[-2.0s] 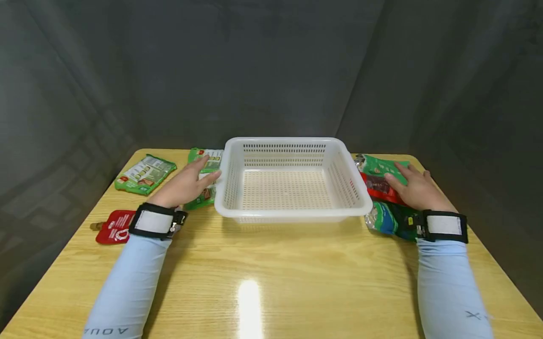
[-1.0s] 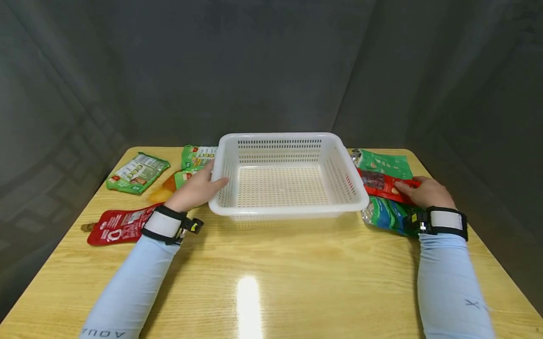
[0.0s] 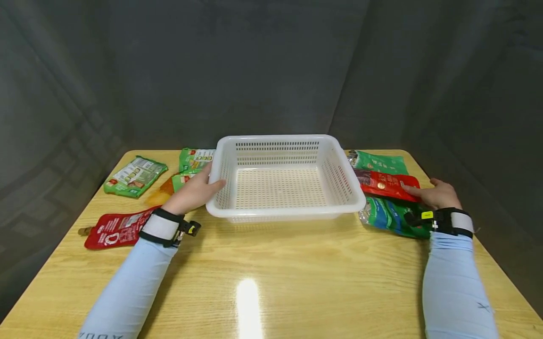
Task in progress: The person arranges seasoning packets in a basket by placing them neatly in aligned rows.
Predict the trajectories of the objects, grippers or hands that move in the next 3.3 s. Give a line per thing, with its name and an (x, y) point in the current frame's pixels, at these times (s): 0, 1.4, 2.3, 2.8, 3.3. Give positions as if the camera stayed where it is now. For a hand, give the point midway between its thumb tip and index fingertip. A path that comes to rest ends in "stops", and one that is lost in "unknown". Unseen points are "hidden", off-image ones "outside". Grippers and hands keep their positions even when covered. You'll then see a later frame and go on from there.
red dried chili pouch: (383, 186) (374, 150) (370, 145) (396, 127) (396, 111)
right hand: (432, 181) (387, 143) (361, 153) (393, 126) (394, 105)

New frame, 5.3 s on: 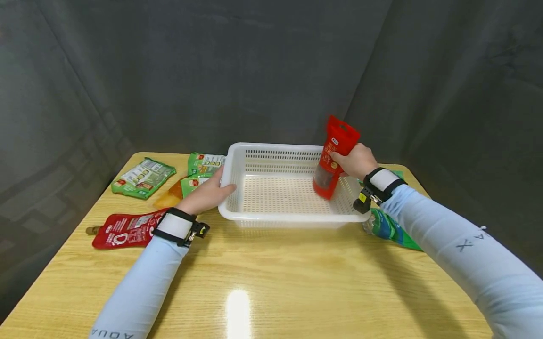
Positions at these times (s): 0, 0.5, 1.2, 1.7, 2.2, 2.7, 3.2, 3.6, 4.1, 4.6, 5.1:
green and blue salt pouch: (394, 230) (394, 230) (394, 230) (394, 230) (394, 230) (394, 230) (394, 230) (404, 226) (395, 218) (391, 214) (388, 212)
right hand: (341, 153) (339, 159) (340, 148) (341, 149) (369, 128) (405, 154) (409, 211) (407, 224) (405, 213) (414, 204) (400, 217)

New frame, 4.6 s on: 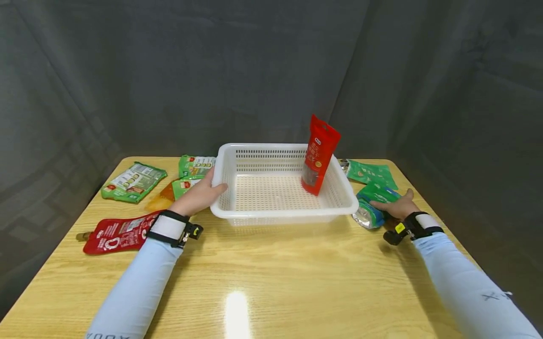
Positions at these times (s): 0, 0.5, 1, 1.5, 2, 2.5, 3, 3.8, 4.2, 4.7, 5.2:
green and blue salt pouch: (375, 204) (372, 202) (375, 194) (371, 192) (371, 195) (386, 194) (393, 198) (422, 172) (401, 163) (334, 155) (296, 154)
right hand: (400, 196) (386, 209) (387, 191) (378, 195) (372, 205) (387, 205) (395, 202) (415, 174) (391, 163) (334, 157) (306, 158)

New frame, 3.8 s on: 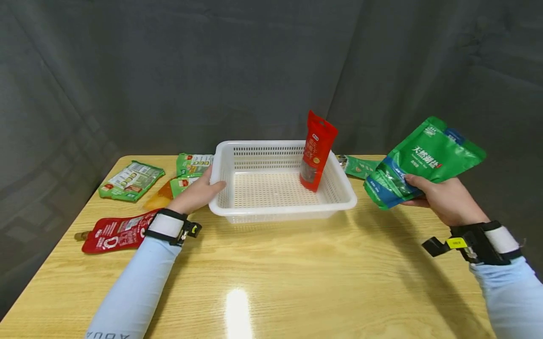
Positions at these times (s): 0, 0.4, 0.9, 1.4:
green and blue salt pouch: (419, 164) (398, 151) (334, 147) (298, 148)
right hand: (412, 169) (388, 157) (332, 153) (304, 155)

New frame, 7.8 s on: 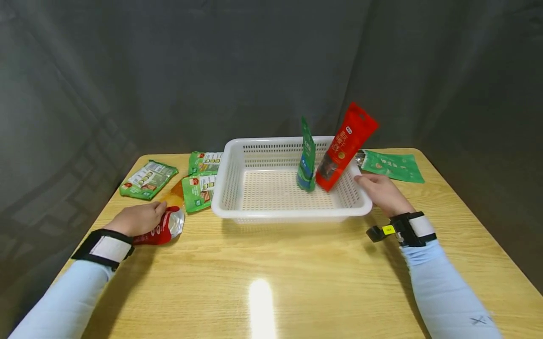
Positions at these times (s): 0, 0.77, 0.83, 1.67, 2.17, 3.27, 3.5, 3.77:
red Heinz ketchup pouch: hidden (149, 246) (149, 247) (142, 243) (139, 241) (182, 158) (203, 146) (233, 139)

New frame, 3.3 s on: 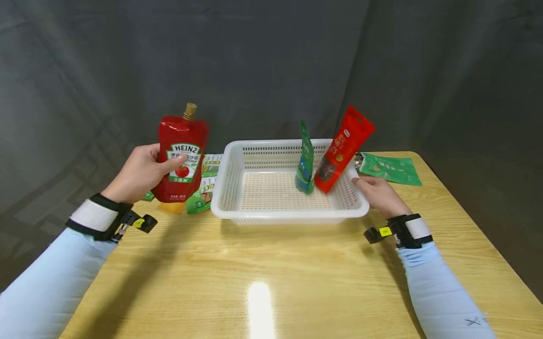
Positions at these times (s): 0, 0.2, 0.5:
red Heinz ketchup pouch: (181, 159) (202, 147) (230, 140)
left hand: (186, 155) (207, 143) (236, 136)

